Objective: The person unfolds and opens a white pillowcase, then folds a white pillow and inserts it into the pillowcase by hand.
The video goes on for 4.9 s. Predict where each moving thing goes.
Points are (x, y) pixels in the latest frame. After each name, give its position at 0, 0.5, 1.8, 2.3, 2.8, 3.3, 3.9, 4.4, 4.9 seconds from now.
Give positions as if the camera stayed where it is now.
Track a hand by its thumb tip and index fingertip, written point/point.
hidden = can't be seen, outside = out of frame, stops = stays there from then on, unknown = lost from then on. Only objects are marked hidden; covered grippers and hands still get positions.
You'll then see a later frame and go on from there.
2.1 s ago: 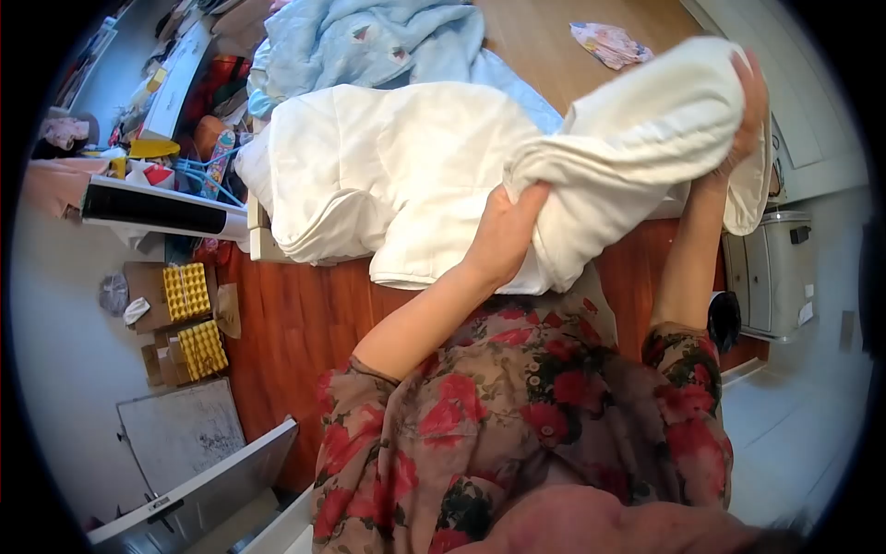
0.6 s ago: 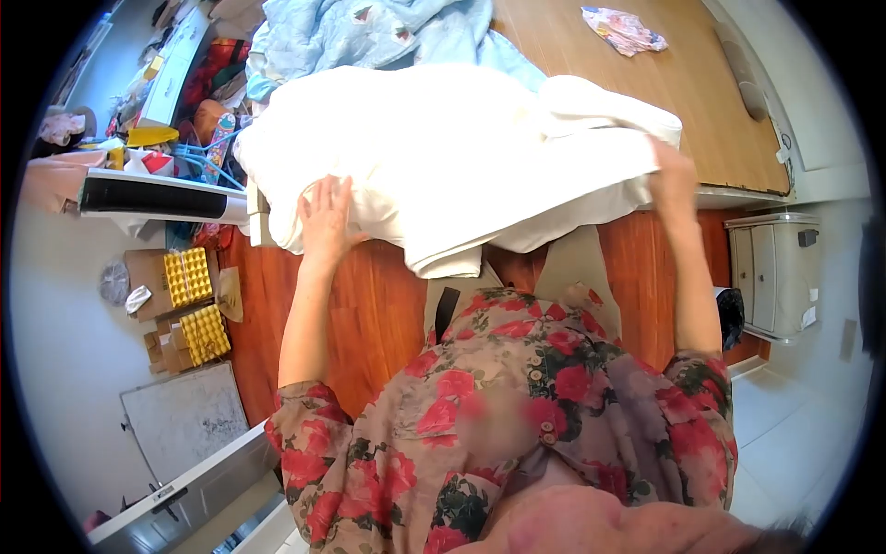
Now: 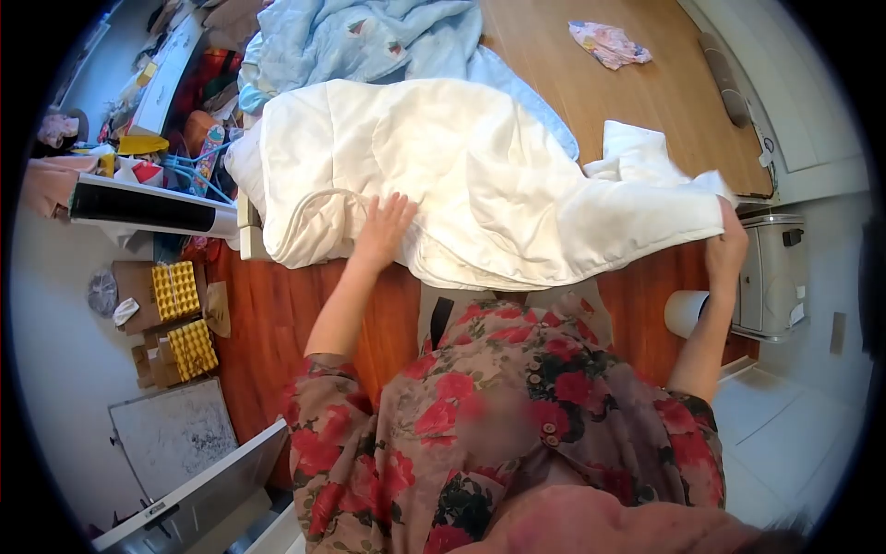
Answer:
white quilt: (471, 187) (484, 191) (535, 47) (521, 130) (487, 152) (461, 150) (450, 140) (464, 181) (433, 181)
left hand: (395, 229)/(411, 202) (357, 244)/(358, 248) (113, 91)/(118, 74) (234, 246)/(219, 231) (295, 258)/(291, 238) (284, 262)/(281, 246) (208, 235)/(196, 233) (317, 330)/(315, 319) (370, 278)/(373, 263)
right hand: (713, 216)/(715, 195) (760, 247)/(767, 235) unknown

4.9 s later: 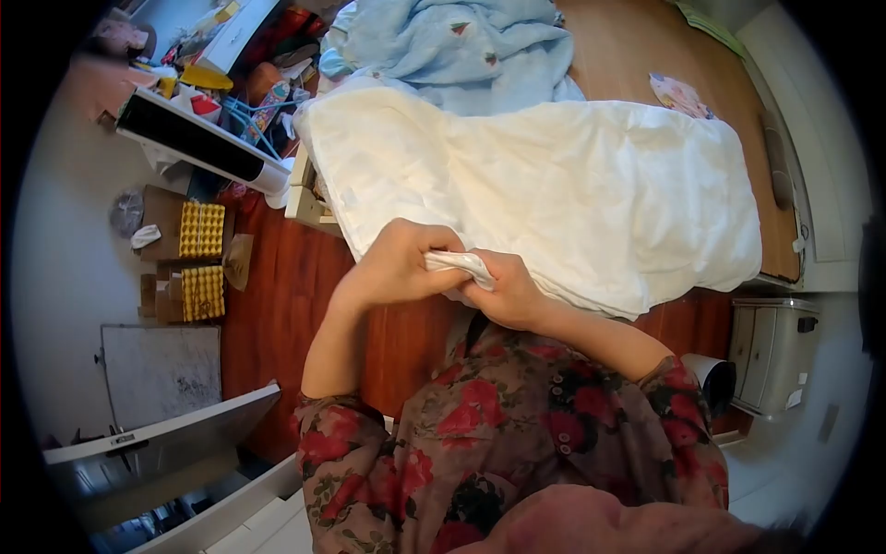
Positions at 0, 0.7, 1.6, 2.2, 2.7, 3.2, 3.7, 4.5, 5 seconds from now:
white quilt: (533, 194) (513, 189) (535, 199) (557, 224) (593, 198) (618, 202) (603, 212) (579, 228) (580, 221)
left hand: (453, 268)/(458, 255) (339, 132)/(334, 143) (356, 165)/(372, 150) (398, 193)/(394, 171) (483, 239)/(493, 237) (503, 296)/(499, 266) (330, 261)/(332, 242) (257, 217)/(259, 202) (250, 230)/(252, 215)
right hand: (456, 296)/(448, 259) (468, 336)/(455, 303) (536, 312)/(530, 290) (591, 385)/(572, 379) (530, 253)/(515, 234) (518, 283)/(505, 264) (493, 305)/(493, 278) (601, 300)/(614, 267) (669, 287)/(673, 274)

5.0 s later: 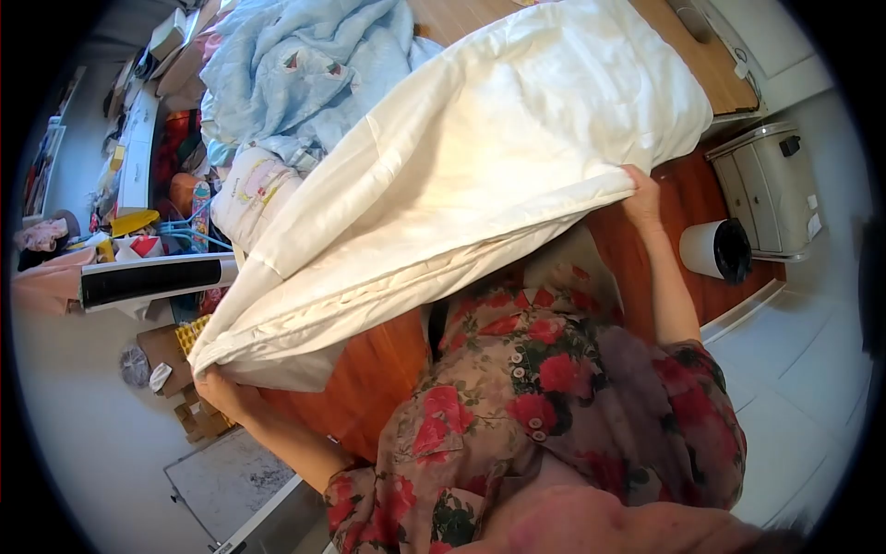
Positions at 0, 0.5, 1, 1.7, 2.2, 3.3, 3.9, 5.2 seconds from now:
white quilt: (464, 180) (440, 190) (419, 236) (414, 238) (415, 226) (428, 252) (474, 260) (508, 225)
left hand: (205, 351)/(202, 337) (221, 413)/(220, 400) (229, 439)/(231, 422) (235, 428)/(237, 416) (228, 430)/(230, 415) (211, 420)/(208, 410) (210, 395)/(212, 386) (473, 277)/(475, 215)
right hand: (619, 183)/(616, 169) (617, 193)/(609, 196) (415, 158)/(422, 154) (413, 66)/(393, 63) (450, 122)/(436, 109) (512, 186)/(498, 179) (536, 268)/(522, 245) (470, 257)/(459, 243)

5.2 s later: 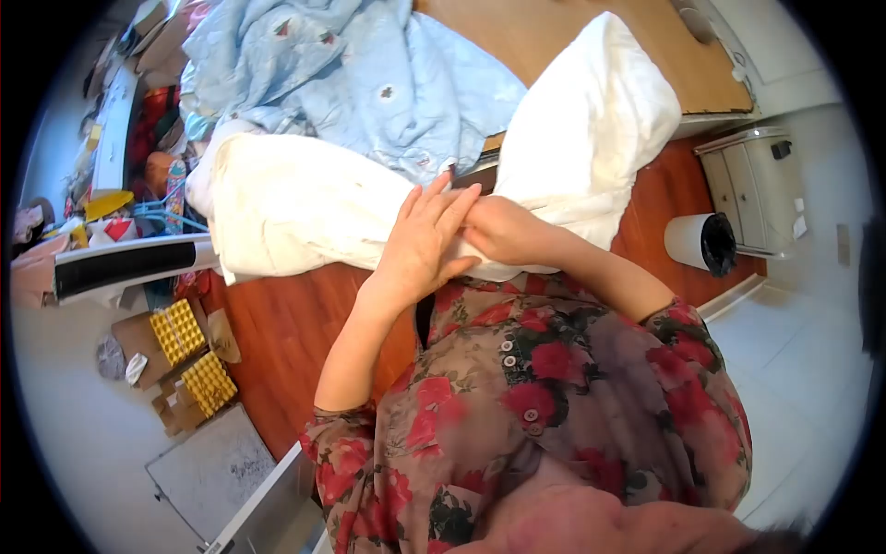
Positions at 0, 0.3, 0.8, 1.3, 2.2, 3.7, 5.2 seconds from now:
white quilt: (505, 201) (480, 246) (498, 232) (504, 231) (531, 204) (490, 216) (485, 201)
left hand: (467, 254)/(474, 188) (467, 244)/(446, 231) (456, 266)/(442, 255) (451, 277)/(440, 262) (386, 254)/(381, 237) (385, 268)/(381, 247) (405, 268)/(406, 241)
right hand: (464, 233)/(451, 219) (491, 245)/(477, 220) (594, 235)/(588, 218) (612, 199)/(608, 192) (637, 243)/(641, 240) (635, 201)/(624, 187) (753, 161)/(764, 141)

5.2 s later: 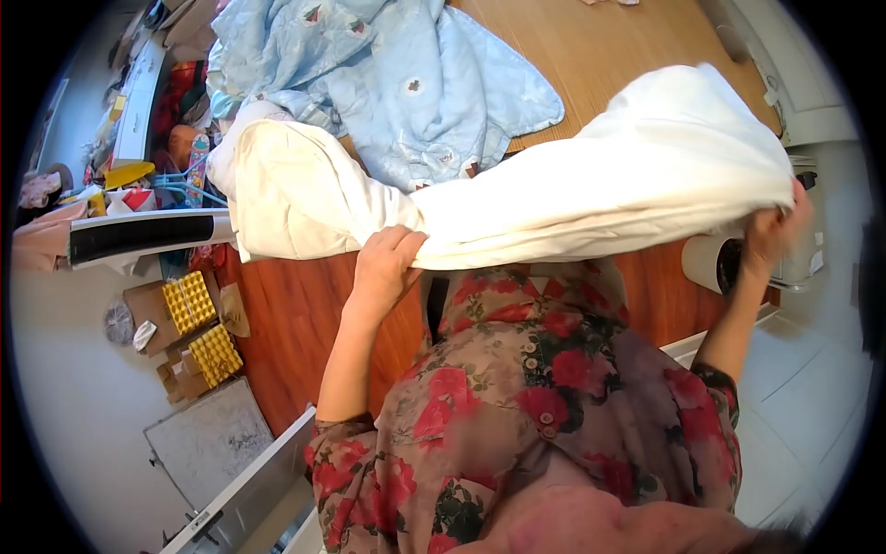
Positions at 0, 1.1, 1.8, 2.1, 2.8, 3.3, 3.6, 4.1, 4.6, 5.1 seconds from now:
white quilt: (505, 208) (496, 233) (461, 270) (492, 229) (559, 89) (512, 59) (497, 61) (478, 104) (506, 116) (509, 119)
left hand: (420, 264)/(424, 239) (390, 214)/(392, 189) (225, 329)/(219, 311) (154, 223)/(162, 202) (514, 178)/(495, 159) (572, 191)/(573, 183) (503, 159)/(510, 148) (282, 135)/(334, 123) (401, 231)/(408, 214) (426, 294)/(404, 259)
right hand: (775, 195)/(788, 176) (678, 333)/(666, 294) (675, 234)/(646, 206) (637, 191)/(601, 179) (592, 87)/(578, 102) (547, 4)/(525, 14) (547, 6)/(521, 11) (592, 21)/(565, 20) (566, 104)/(559, 104) (579, 104)/(544, 102)

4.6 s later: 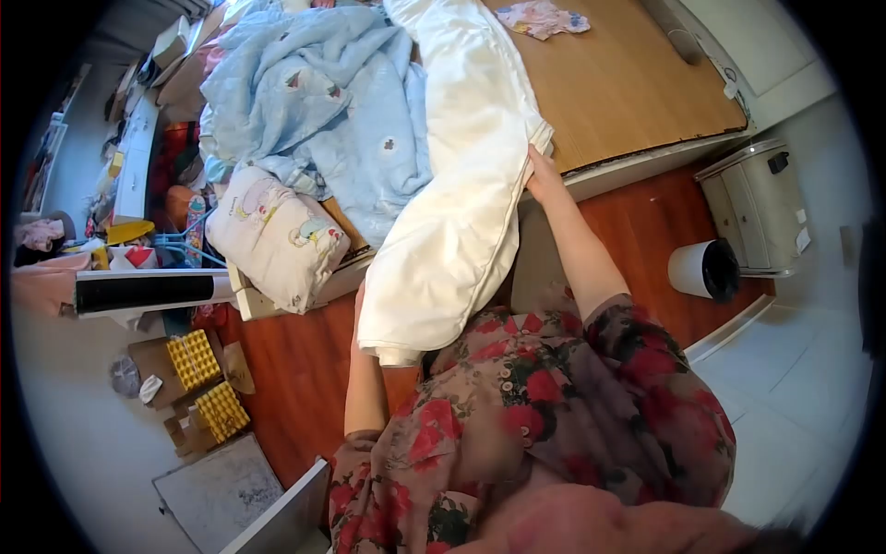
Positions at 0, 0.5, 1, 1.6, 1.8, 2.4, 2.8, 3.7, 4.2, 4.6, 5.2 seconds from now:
white quilt: (471, 166) (468, 171) (454, 187) (441, 188) (429, 200) (476, 206) (471, 213) (470, 211) (460, 222) (461, 224) (467, 228)
left hand: (384, 284)/(391, 268) (411, 339)/(385, 309) (321, 269)/(343, 257) (288, 232)/(285, 222) (288, 232)/(285, 224) (391, 345)/(380, 297) (400, 336)/(402, 292) (400, 311)/(382, 270) (405, 338)/(387, 286) (408, 331)/(414, 319) (404, 322)/(412, 318)
right hand: (526, 145)/(521, 146) (533, 144)/(503, 147) (506, 206)/(507, 196) (457, 304)/(449, 300) (453, 293)/(445, 294) (458, 322)/(434, 314) (469, 331)/(455, 319) (469, 316)/(447, 302) (446, 321)/(438, 313) (461, 341)/(443, 328) (450, 360)/(442, 356)

